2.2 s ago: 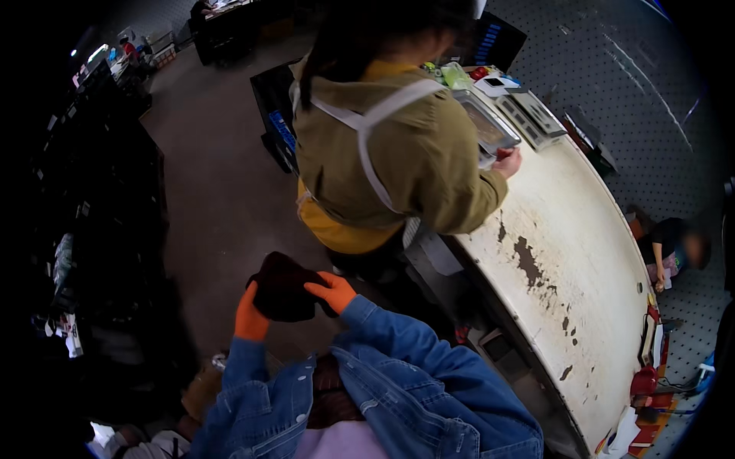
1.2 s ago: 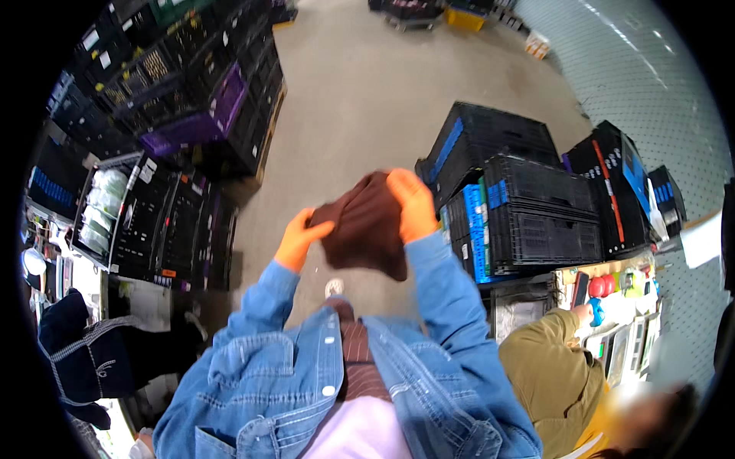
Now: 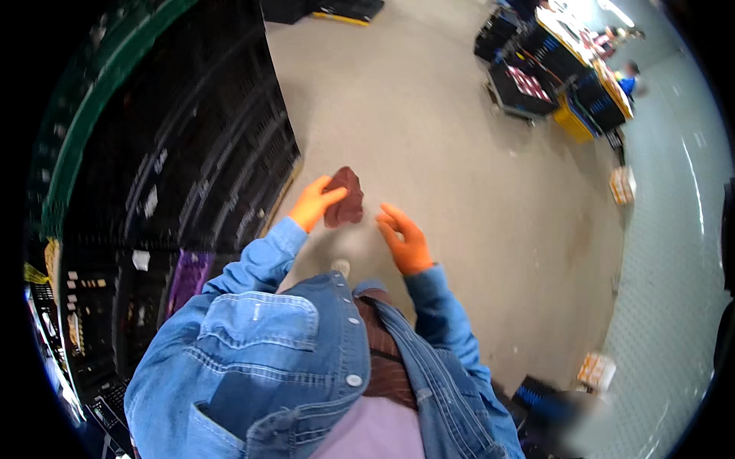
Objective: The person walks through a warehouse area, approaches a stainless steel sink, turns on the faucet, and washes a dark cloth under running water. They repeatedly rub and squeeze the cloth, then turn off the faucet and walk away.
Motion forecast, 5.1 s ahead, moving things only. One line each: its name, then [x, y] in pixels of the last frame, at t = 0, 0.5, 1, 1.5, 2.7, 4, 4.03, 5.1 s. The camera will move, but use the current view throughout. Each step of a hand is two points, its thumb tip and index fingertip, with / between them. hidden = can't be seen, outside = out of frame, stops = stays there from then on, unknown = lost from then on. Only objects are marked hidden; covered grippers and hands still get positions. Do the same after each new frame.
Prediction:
dark brown cloth: [345, 197] [338, 39] outside outside [146, 11] [120, 19] [120, 19] hidden
left hand: [343, 189]/[344, 186] [329, 32]/[323, 33] outside outside [133, 26]/[135, 26] unknown
right hand: [383, 227]/[386, 208] [386, 50]/[386, 51] [300, 2]/[299, 5] outside [151, 4]/[151, 6] [119, 19]/[120, 18] [118, 20]/[119, 20] unknown

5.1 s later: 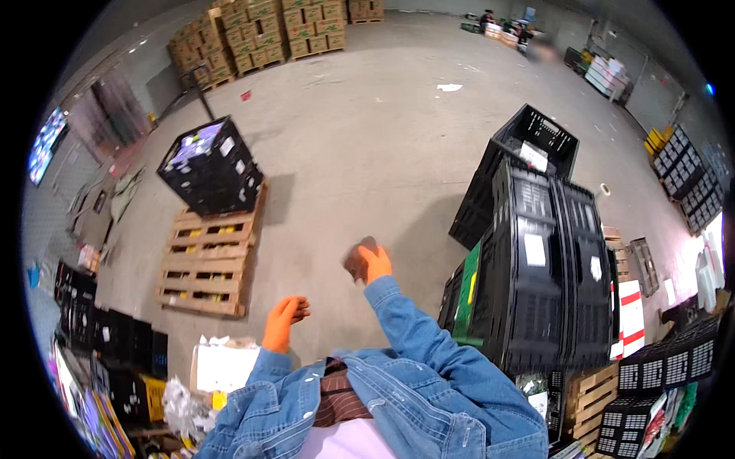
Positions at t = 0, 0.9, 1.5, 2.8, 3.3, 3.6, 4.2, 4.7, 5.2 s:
dark brown cloth: [359, 259] [475, 96] [549, 107] [625, 131] [654, 157] [667, 175] [690, 190] [701, 210] [710, 224]
left hand: [294, 300]/[303, 301] [452, 72]/[452, 78] [532, 71]/[533, 75] [620, 105]/[620, 108] [650, 133]/[650, 135] [668, 152]/[668, 154] [683, 174]/[682, 175] [698, 195]/[698, 196] [708, 211]/[708, 212]
right hand: [360, 248]/[362, 244] [484, 94]/[483, 97] [551, 105]/[551, 108] [628, 133]/[628, 134] [655, 157]/[656, 159] [668, 175]/[669, 177] [692, 192]/[692, 193] [702, 211]/[702, 212] [712, 225]/[712, 226]

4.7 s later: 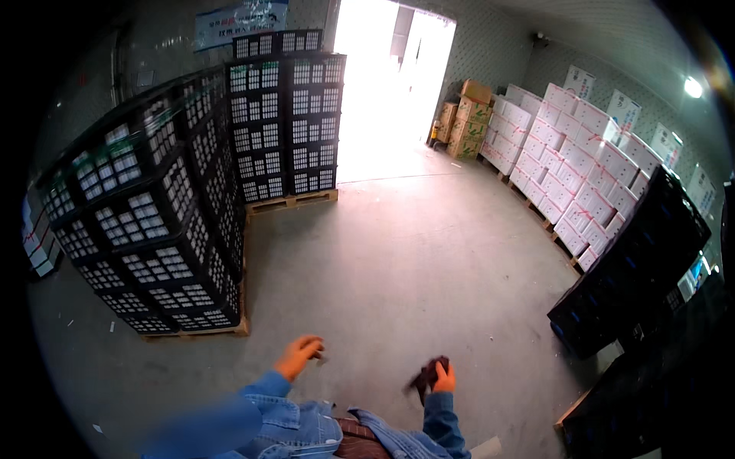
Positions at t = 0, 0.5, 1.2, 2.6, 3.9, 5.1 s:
dark brown cloth: [427, 376] [419, 196] [396, 122] [401, 96] [356, 78] [334, 72]
left hand: [316, 343]/[321, 341] [365, 172]/[367, 174] [352, 128]/[352, 130] [348, 91]/[346, 93] [338, 85]/[338, 86] [321, 69]/[321, 70]
right hand: [438, 362]/[439, 357] [433, 193]/[433, 194] [406, 125]/[406, 125] [399, 94]/[401, 95] [362, 76]/[362, 77] [335, 70]/[336, 70]

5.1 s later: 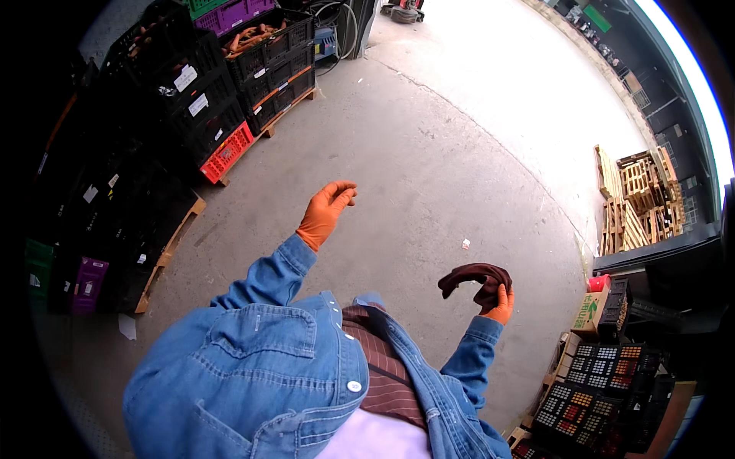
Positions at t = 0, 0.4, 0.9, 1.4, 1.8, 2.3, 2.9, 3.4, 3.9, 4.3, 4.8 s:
dark brown cloth: [479, 279] [485, 138] [481, 51] [455, 16] outside outside outside outside outside outside outside
left hand: [349, 193]/[355, 188] [378, 81]/[379, 84] [416, 16]/[416, 18] outside/[403, 1] outside outside outside outside outside outside outside
right hand: [502, 286]/[506, 278] [499, 131]/[501, 131] [491, 50]/[492, 52] [462, 14]/[463, 16] outside outside outside outside outside outside outside

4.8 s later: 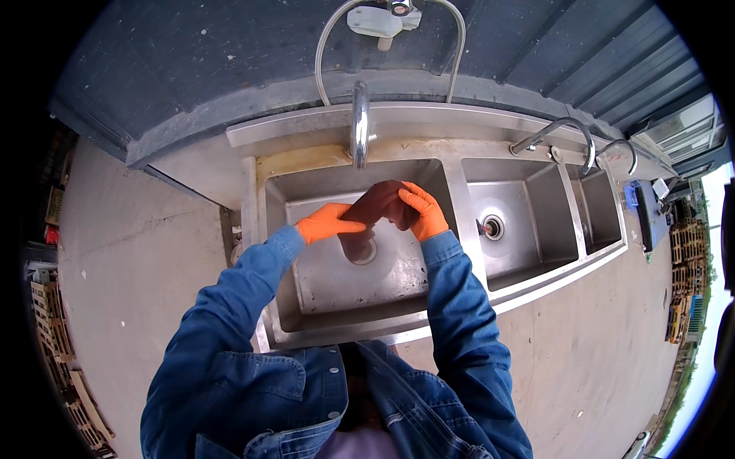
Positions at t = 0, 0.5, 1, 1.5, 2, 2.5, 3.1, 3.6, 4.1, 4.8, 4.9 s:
dark brown cloth: [374, 209] [345, 207] [331, 201] [327, 192] [347, 192] [345, 199] [345, 202] [361, 204] [371, 216] [350, 220] [353, 215]
left hand: [362, 230]/[367, 215] [331, 194]/[338, 192] [300, 178]/[312, 186] [295, 151]/[301, 161] [325, 150]/[327, 164] [320, 163]/[334, 173] [312, 183]/[332, 191] [324, 197]/[355, 202] [325, 210]/[357, 215] [333, 207]/[341, 205] [335, 203]/[341, 201]
right hand: [404, 192]/[395, 184] [376, 157]/[372, 142] [341, 224]/[357, 209] [347, 227]/[367, 217] [353, 227]/[369, 217] [359, 231]/[373, 220] [360, 200]/[350, 202] [338, 225]/[342, 222] [340, 227]/[344, 224] [360, 227]/[362, 220] [363, 215]/[365, 207]

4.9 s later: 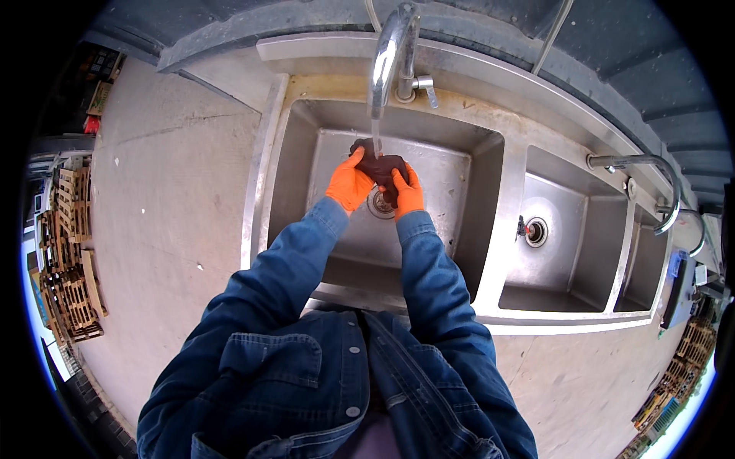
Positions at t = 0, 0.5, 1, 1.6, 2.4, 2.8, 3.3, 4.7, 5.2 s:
dark brown cloth: [380, 168] [381, 158] [380, 166] [385, 158] [389, 166] [381, 160] [380, 150] [380, 161] [385, 159]
left hand: [361, 148]/[370, 148] [364, 137]/[376, 141] [363, 144]/[372, 145] [376, 148]/[387, 147] [389, 185]/[392, 177] [378, 171]/[384, 157] [347, 133]/[365, 142] [374, 178]/[379, 156] [376, 165]/[380, 150]
right hand: [393, 171]/[399, 161] [363, 180]/[378, 166] [393, 153]/[390, 158] [416, 171]/[412, 177] [380, 138]/[386, 137] [388, 132]/[388, 134] [402, 137]/[406, 130] [392, 164]/[384, 145] [377, 175]/[385, 160]

